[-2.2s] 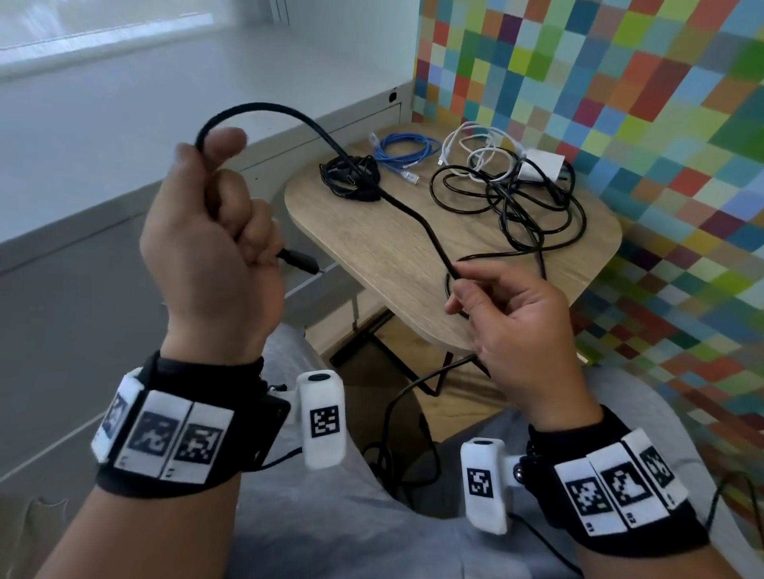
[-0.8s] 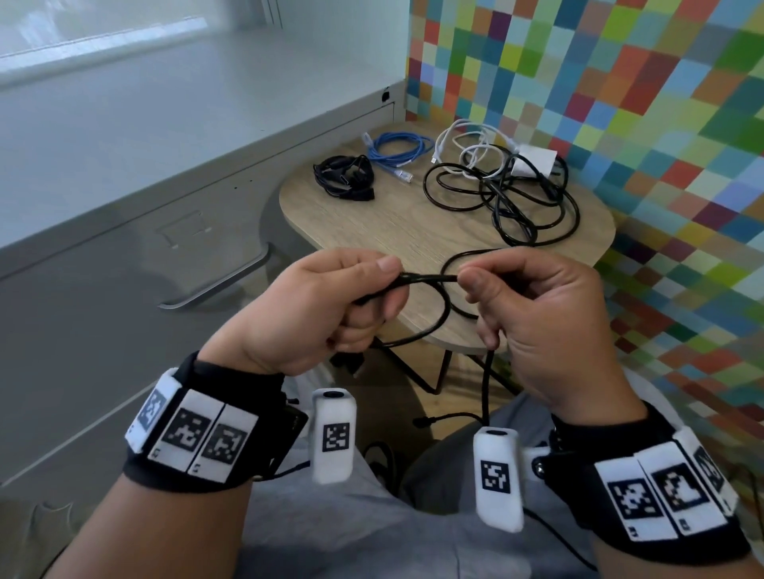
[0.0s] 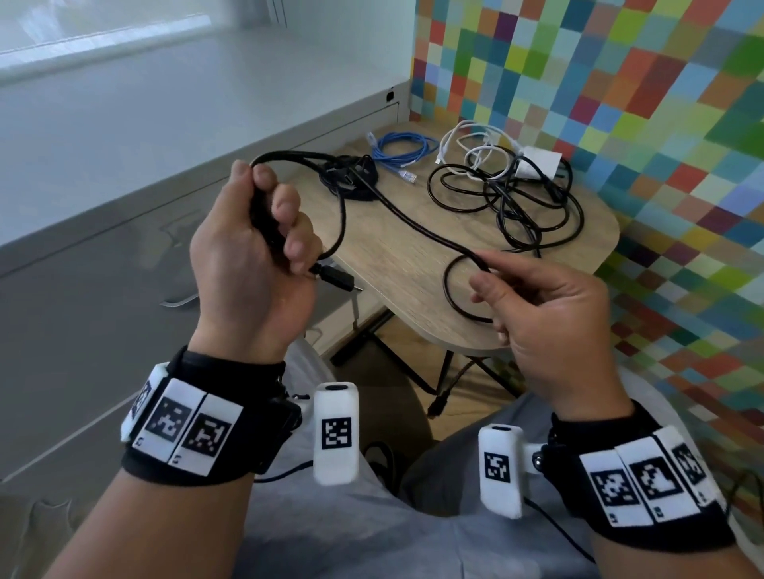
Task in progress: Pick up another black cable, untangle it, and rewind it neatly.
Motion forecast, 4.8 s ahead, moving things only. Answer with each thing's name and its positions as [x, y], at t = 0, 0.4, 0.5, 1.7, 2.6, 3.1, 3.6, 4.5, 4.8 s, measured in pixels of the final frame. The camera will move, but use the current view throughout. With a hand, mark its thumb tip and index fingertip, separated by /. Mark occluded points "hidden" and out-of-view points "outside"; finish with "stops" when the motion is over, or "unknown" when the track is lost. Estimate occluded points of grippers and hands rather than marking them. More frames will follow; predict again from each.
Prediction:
black HDMI cable: [340, 197] [386, 227] [409, 252] [394, 234] [386, 226] [439, 239] [446, 311] [456, 301] [464, 298]
left hand: [249, 172]/[269, 189] [355, 208]/[372, 241] [403, 239]/[405, 272] [330, 188]/[350, 211] [325, 184]/[348, 203] [430, 244]/[439, 263] [445, 259]/[429, 322] [449, 276]/[466, 255] [457, 288]/[473, 302]
right hand: [476, 277]/[479, 249] [430, 316]/[421, 298] [417, 329]/[407, 312] [467, 284]/[462, 243] [421, 326]/[423, 310] [421, 322]/[415, 296] [421, 310]/[432, 301] [531, 244]/[497, 261] [554, 235]/[505, 251]

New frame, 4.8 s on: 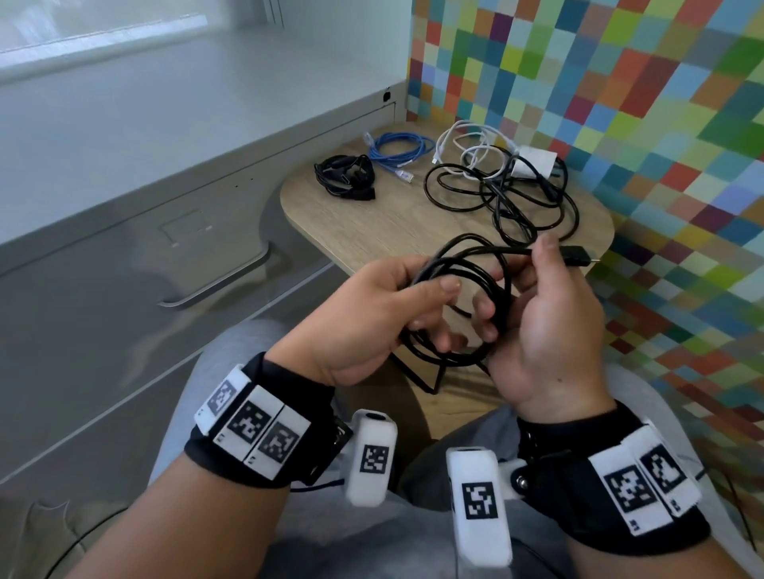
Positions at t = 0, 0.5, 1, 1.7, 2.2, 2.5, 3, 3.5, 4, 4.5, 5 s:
black HDMI cable: [460, 296] [431, 274] [423, 271] [452, 269] [429, 278] [433, 296] [433, 317] [426, 327] [415, 292] [423, 289] [411, 263]
left hand: [453, 286]/[468, 300] [388, 212]/[416, 244] [439, 249]/[428, 222] [436, 286]/[416, 309] [382, 232]/[423, 234] [387, 264]/[430, 242] [425, 257]/[445, 267] [423, 258]/[423, 285] [406, 229]/[405, 236] [418, 256]/[427, 238] [393, 228]/[413, 216]
right hand: [548, 234]/[500, 250] [486, 255]/[481, 241] [443, 299]/[430, 260] [479, 268]/[476, 273] [468, 257]/[445, 239] [470, 267]/[450, 243] [464, 264]/[456, 267] [466, 260]/[461, 267] [424, 291]/[411, 280] [457, 278]/[441, 243] [460, 265]/[451, 247]

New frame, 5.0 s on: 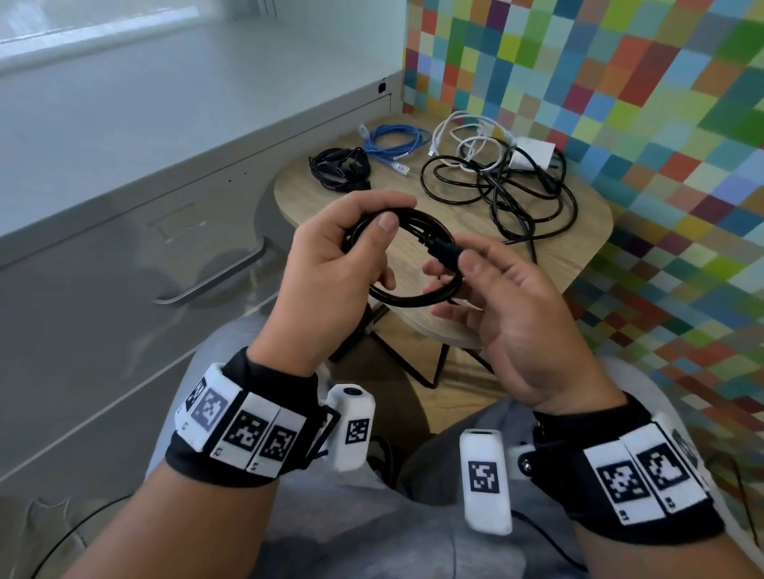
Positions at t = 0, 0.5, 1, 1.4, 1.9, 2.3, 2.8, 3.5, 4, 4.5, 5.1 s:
black HDMI cable: [406, 257] [452, 256] [462, 252] [447, 255] [446, 253] [461, 249] [465, 247] [456, 249] [448, 251] [443, 251] [439, 256]
left hand: [387, 221]/[408, 209] [380, 243]/[411, 246] [395, 259]/[419, 260] [415, 255]/[395, 255] [416, 257]/[384, 271] [402, 256]/[402, 254] [390, 255]/[405, 228] [418, 246]/[434, 238] [418, 265]/[425, 244] [411, 268]/[428, 247] [404, 237]/[415, 261]
right hand: [456, 258]/[446, 240] [483, 251]/[465, 240] [487, 252]/[475, 236] [476, 255]/[463, 235] [463, 261]/[454, 241] [479, 254]/[470, 229] [487, 248]/[475, 225] [472, 257]/[468, 227] [474, 256]/[456, 237] [465, 256]/[452, 239] [460, 263]/[445, 249]

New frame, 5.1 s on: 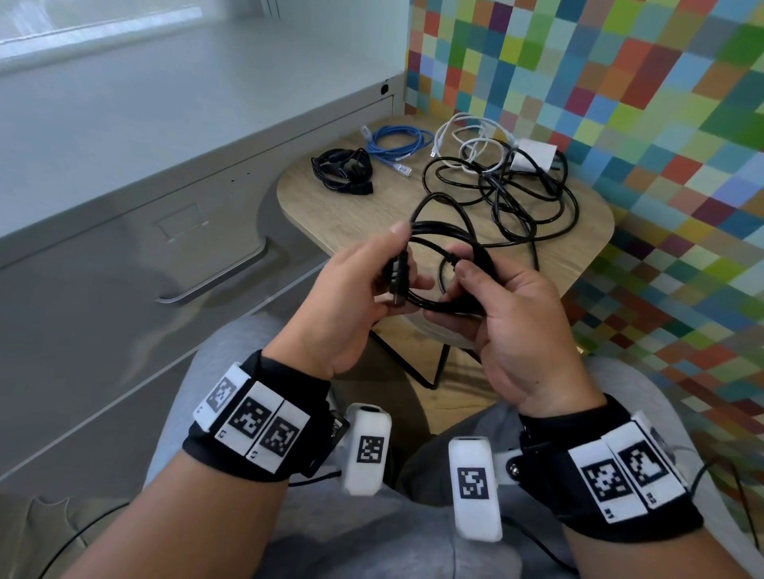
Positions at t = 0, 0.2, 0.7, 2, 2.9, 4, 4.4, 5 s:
black HDMI cable: [442, 257] [446, 258] [462, 248] [419, 249] [428, 284] [454, 284] [460, 294] [467, 297]
left hand: [407, 238]/[418, 261] [416, 259]/[416, 256] [405, 251]/[429, 262] [375, 209]/[395, 236] [407, 224]/[413, 258] [436, 310]/[447, 252] [405, 240]/[426, 246] [419, 263]/[438, 254]
right hand: [462, 263]/[447, 250] [470, 259]/[458, 246] [492, 246]/[479, 243] [470, 255]/[468, 252] [474, 249]/[462, 225] [531, 216]/[484, 227] [533, 216]/[487, 229] [532, 220]/[489, 237]

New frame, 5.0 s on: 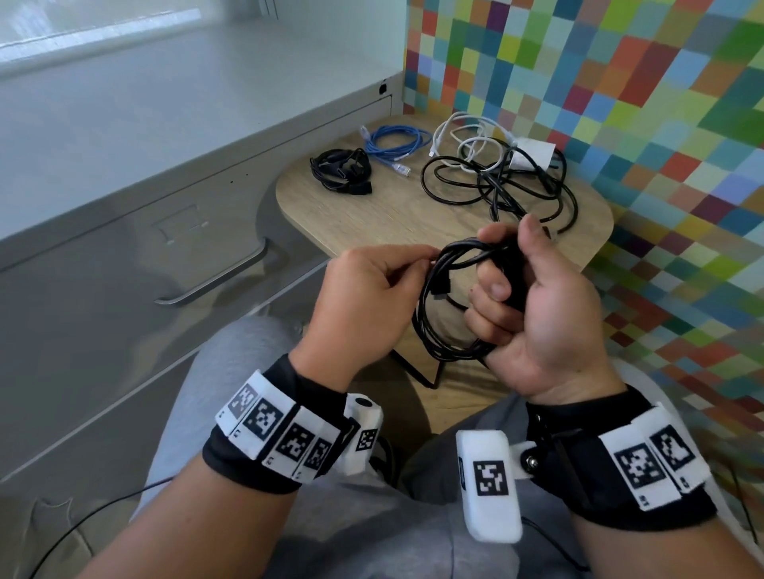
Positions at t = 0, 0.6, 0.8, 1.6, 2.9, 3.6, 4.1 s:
black HDMI cable: [466, 296] [447, 293] [437, 289] [453, 291] [428, 282] [436, 291] [411, 279]
left hand: [418, 262]/[436, 254] [429, 247]/[442, 277] [417, 250]/[430, 260] [430, 241]/[443, 271] [408, 237]/[422, 258] [420, 260]/[415, 252] [389, 237]/[409, 226]
right hand: [530, 219]/[487, 236] [510, 223]/[477, 249] [508, 224]/[477, 249] [494, 227]/[487, 240] [437, 279]/[437, 296] [458, 264]/[461, 266] [470, 254]/[457, 244]

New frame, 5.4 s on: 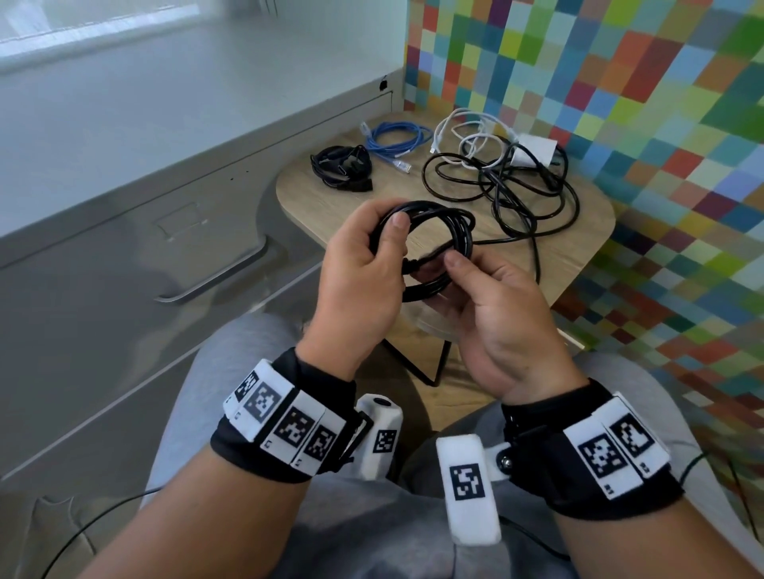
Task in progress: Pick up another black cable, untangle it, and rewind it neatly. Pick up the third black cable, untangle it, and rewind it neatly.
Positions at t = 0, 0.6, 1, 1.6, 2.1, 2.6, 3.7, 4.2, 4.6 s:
black HDMI cable: [424, 251] [429, 256] [424, 244] [367, 231] [337, 198] [383, 194] stops
long black power cable: [505, 192] [505, 192] [505, 192] [505, 192] [505, 192] [505, 192] [510, 226] [505, 159] [494, 163]
left hand: [397, 214]/[415, 207] [401, 220]/[423, 214] [393, 218]/[407, 206] [335, 221]/[334, 214] [317, 209]/[303, 188] [375, 199]/[379, 195] [484, 221]/[499, 217] [461, 120]/[484, 87] [460, 103]/[460, 78]
right hand: [449, 257]/[435, 255] [428, 248]/[441, 233] [442, 257]/[449, 236] [452, 264]/[452, 245] [444, 270]/[442, 253] [477, 257]/[466, 250] [536, 251]/[560, 201] [530, 248]/[573, 191] [527, 242]/[536, 214]

